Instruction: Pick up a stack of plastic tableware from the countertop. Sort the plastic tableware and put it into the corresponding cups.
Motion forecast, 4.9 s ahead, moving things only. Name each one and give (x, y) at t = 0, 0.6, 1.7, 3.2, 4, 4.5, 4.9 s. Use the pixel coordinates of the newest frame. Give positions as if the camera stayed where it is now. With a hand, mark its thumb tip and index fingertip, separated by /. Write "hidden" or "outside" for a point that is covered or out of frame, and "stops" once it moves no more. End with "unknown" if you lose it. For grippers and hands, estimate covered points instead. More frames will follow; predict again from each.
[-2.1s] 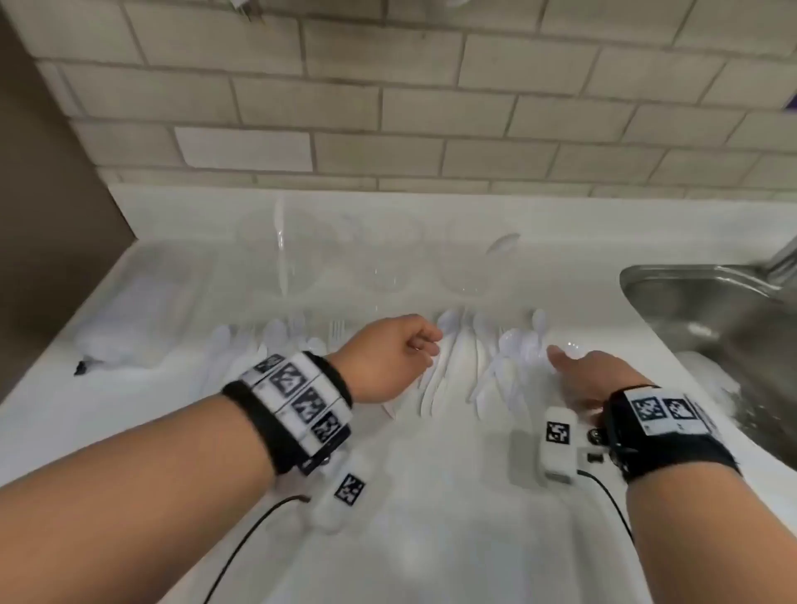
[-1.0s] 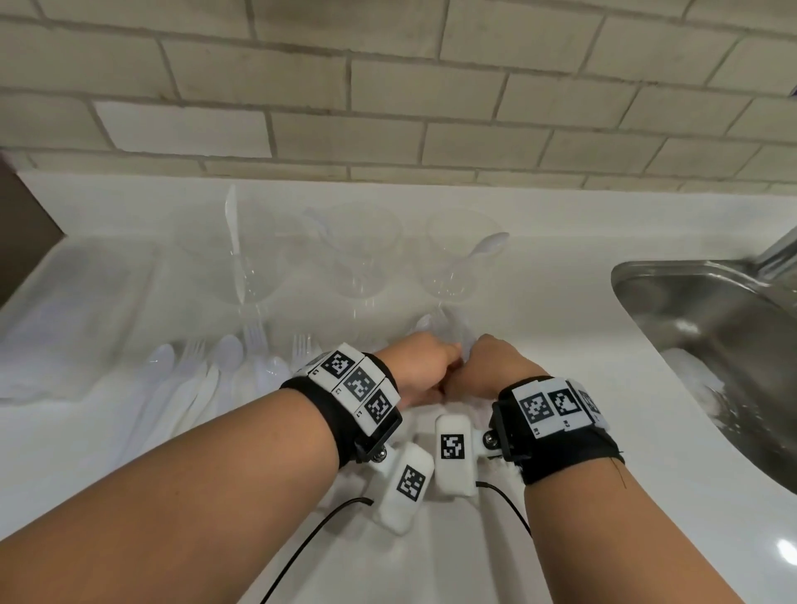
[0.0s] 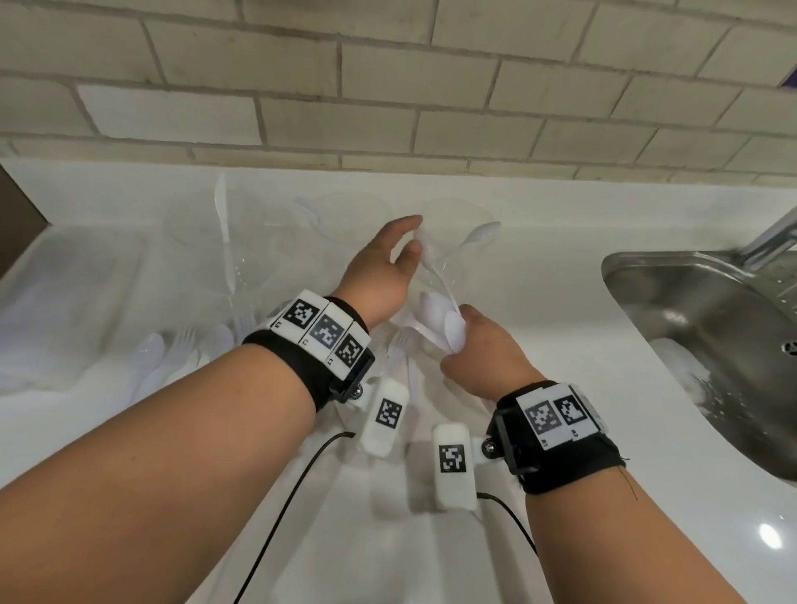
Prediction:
bunch of white plastic cutlery: (436, 324) (421, 228) (212, 258) (117, 285) (109, 318) (72, 311) (107, 310)
few white plastic knives: hidden hidden hidden (140, 250) (219, 90) (202, 164) (211, 210)
left hand: (417, 238)/(423, 216) (298, 212)/(331, 217) (258, 314)/(267, 262) (204, 296)/(143, 268) (146, 288)/(157, 291) (109, 292)/(141, 280) (141, 288)/(168, 281)
right hand: (451, 356)/(448, 324) (377, 231)/(385, 212) (199, 314)/(198, 297) (112, 243)/(158, 256) (239, 32)/(223, 10) (203, 132)/(181, 127) (204, 146)/(207, 129)

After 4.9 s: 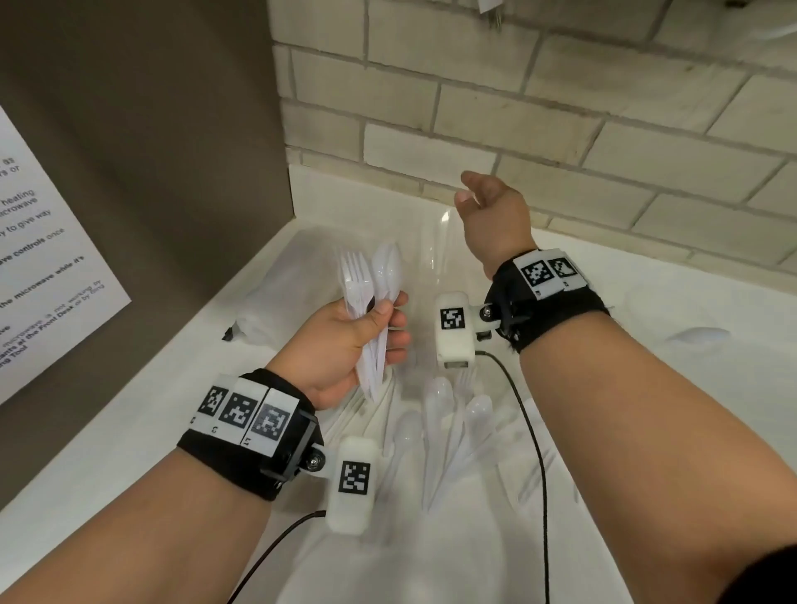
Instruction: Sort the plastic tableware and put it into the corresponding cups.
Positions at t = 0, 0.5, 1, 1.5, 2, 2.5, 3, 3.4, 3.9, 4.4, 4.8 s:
bunch of white plastic cutlery: (371, 314) (394, 285) (436, 296) (444, 299) (478, 302) (506, 298) (542, 319) (721, 241) (668, 299) (678, 300) (679, 336)
bunch of white plastic cutlery: (455, 433) (455, 433) (455, 433) (455, 433) (455, 433) (455, 433) (455, 433) (455, 433) (455, 433) (455, 433) (542, 450)
few white plastic forks: hidden hidden (451, 269) (537, 262) (578, 248) (560, 264) (544, 279) (532, 291) stops
left hand: (391, 301)/(407, 300) (415, 307)/(394, 282) (448, 311)/(440, 296) (458, 296)/(464, 295) (489, 288)/(509, 298) (508, 294)/(533, 292) (553, 330)/(560, 348) (544, 332)/(548, 333) (465, 375)/(464, 352) (476, 441)/(473, 397) (469, 466)/(469, 403)
right hand: (460, 192)/(462, 177) (381, 289)/(410, 295) (443, 277)/(444, 291) (539, 254)/(530, 249) (565, 249)/(574, 232) (556, 246)/(551, 242) (555, 291)/(547, 273) (751, 227)/(767, 196) (701, 272)/(680, 263) (674, 296)/(664, 275) (557, 407)/(585, 430)

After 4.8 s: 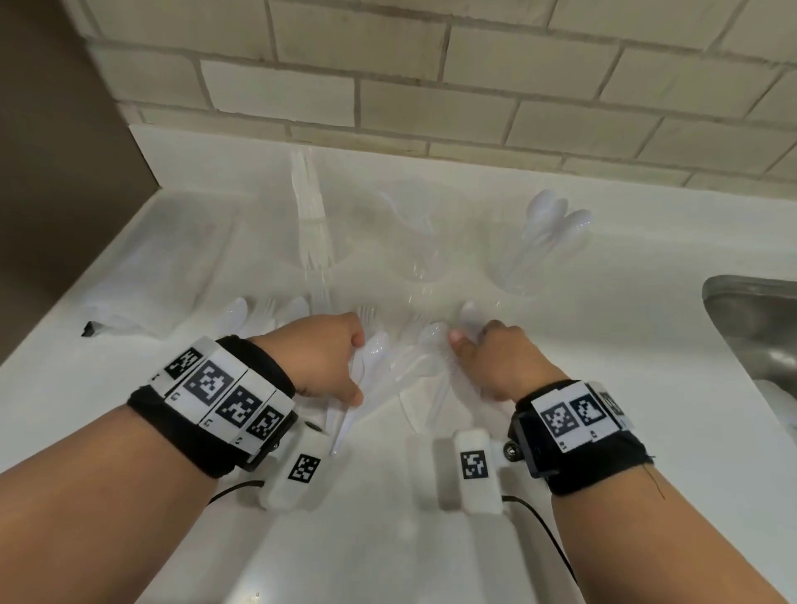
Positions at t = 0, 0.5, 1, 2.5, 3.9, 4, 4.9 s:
bunch of white plastic cutlery: (401, 367) (381, 367) (388, 343) (391, 311) (371, 231) (353, 244) (338, 283)
left hand: (364, 402)/(363, 343) (325, 340)/(349, 329) (360, 362)/(380, 354) (362, 260)/(367, 274) (320, 202)/(374, 225) (334, 207)/(327, 151) (362, 218)/(370, 214)
right hand: (449, 329)/(483, 345) (366, 384)/(424, 332) (353, 389)/(406, 339) (381, 330)/(369, 308) (337, 260)/(327, 259) (327, 282)/(323, 283) (300, 322)/(304, 301)

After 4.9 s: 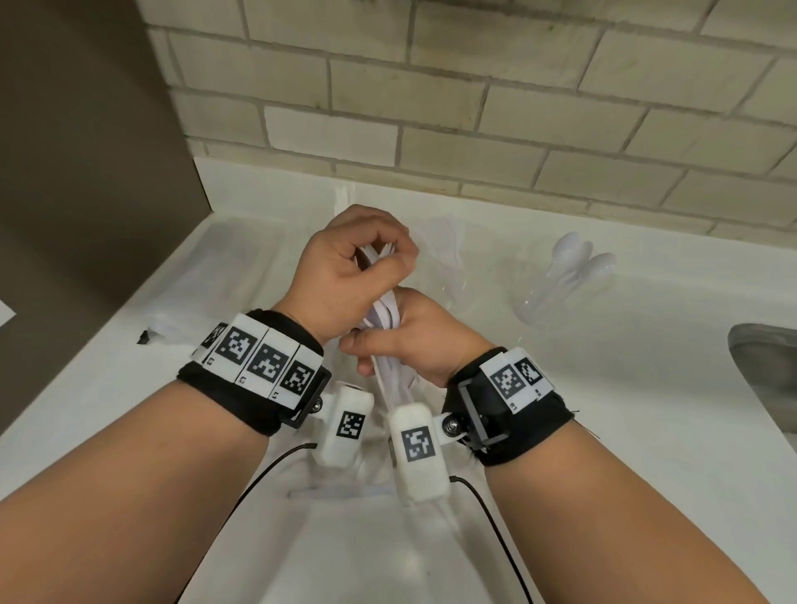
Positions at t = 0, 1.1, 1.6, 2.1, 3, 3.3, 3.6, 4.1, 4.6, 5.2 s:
bunch of white plastic cutlery: (384, 311) (393, 233) (370, 284) (331, 263) (330, 288) (324, 276) (314, 285) (316, 294) (340, 291) (315, 288)
white plastic knife: hidden (373, 202) hidden hidden hidden hidden (332, 259) (369, 243) (394, 235) (414, 174)
left hand: (408, 255)/(415, 251) (345, 248)/(407, 271) (390, 321)/(421, 298) (354, 233)/(371, 263) (363, 277)/(372, 276) (348, 254)/(356, 242) (336, 253)/(348, 244) (352, 263)/(346, 270) (383, 306)/(380, 264) (338, 274)/(336, 271)
right hand: (344, 345)/(349, 326) (350, 261)/(354, 243) (322, 344)/(333, 331) (318, 302)/(326, 315) (362, 253)/(371, 243) (327, 326)/(349, 285) (339, 296)/(348, 289) (370, 267)/(378, 254) (357, 269)/(355, 260) (404, 182)/(381, 194)

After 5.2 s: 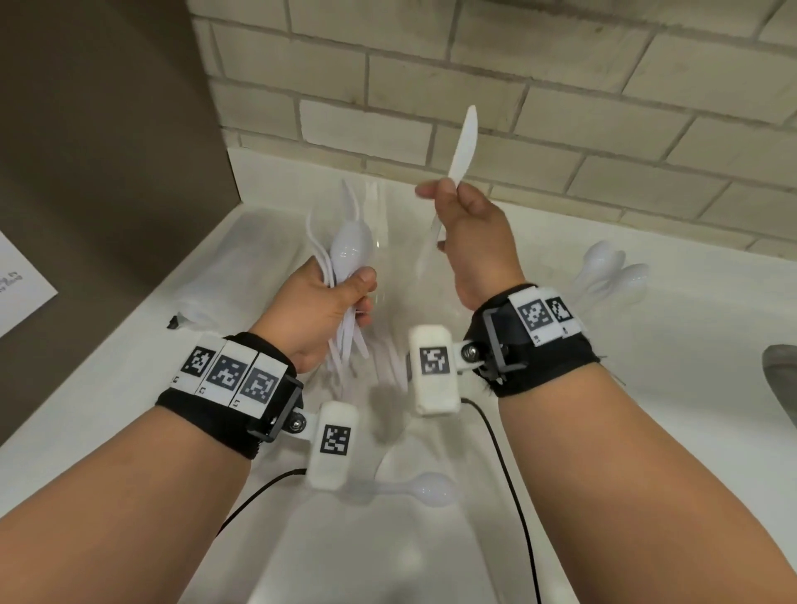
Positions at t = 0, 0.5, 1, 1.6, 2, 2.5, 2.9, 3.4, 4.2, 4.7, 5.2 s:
bunch of white plastic cutlery: (346, 284) (337, 269) (366, 253) (381, 262) (377, 239) (380, 232) (387, 250) (404, 253) (404, 271) (401, 254) (407, 261)
white plastic knife: (453, 174) (394, 206) (350, 230) stops
few white plastic forks: hidden hidden hidden (443, 188) (394, 249) (441, 178) (522, 170) (485, 198) (435, 236) (427, 226) (463, 197)
left hand: (370, 271)/(368, 268) (356, 291)/(367, 280) (382, 276)/(377, 252) (389, 286)/(369, 282) (382, 280)/(370, 268) (391, 263)/(375, 258) (399, 265)/(415, 256) (413, 274)/(420, 265) (382, 288)/(378, 266) (383, 276)/(381, 257) (408, 273)/(387, 263)
right hand: (443, 182)/(419, 193) (392, 208)/(393, 218) (335, 232)/(360, 241) (468, 138)/(452, 158) (370, 255)/(397, 276) (434, 161)/(440, 176) (520, 150)/(526, 148) (445, 178)/(442, 198) (395, 243)/(417, 226) (410, 225)/(414, 224) (454, 193)/(458, 190)

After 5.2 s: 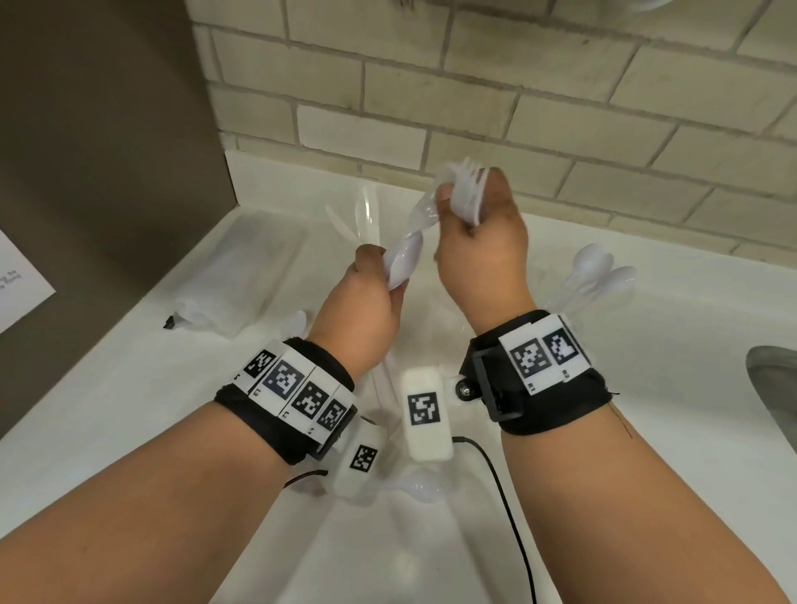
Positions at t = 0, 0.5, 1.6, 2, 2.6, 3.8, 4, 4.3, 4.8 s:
bunch of white plastic cutlery: (401, 262) (375, 291) (460, 269) (490, 292) (616, 243) (581, 285) stops
bunch of white plastic cutlery: hidden hidden hidden hidden (355, 375) (336, 364) (342, 364) (348, 360) (341, 345)
few white plastic forks: (455, 199) (556, 169) hidden hidden (479, 265) stops
white plastic spoon: (398, 483) (398, 483) (398, 483) (398, 483) (398, 483) (416, 402) (412, 384) hidden hidden
left hand: (402, 273)/(381, 263) (408, 274)/(403, 284) (458, 288)/(467, 299) (489, 319)/(496, 326) (383, 374)/(393, 348) (296, 367)/(258, 327) (308, 361)/(283, 343) (322, 367)/(327, 367) (313, 352)/(314, 339)
right hand: (446, 195)/(450, 192) (545, 156)/(563, 123) (446, 228)/(453, 230) (472, 267)/(486, 260) (618, 216)/(643, 203) (415, 408)/(433, 418) (417, 365)/(426, 376) (329, 371)/(372, 352) (358, 381)/(370, 345)

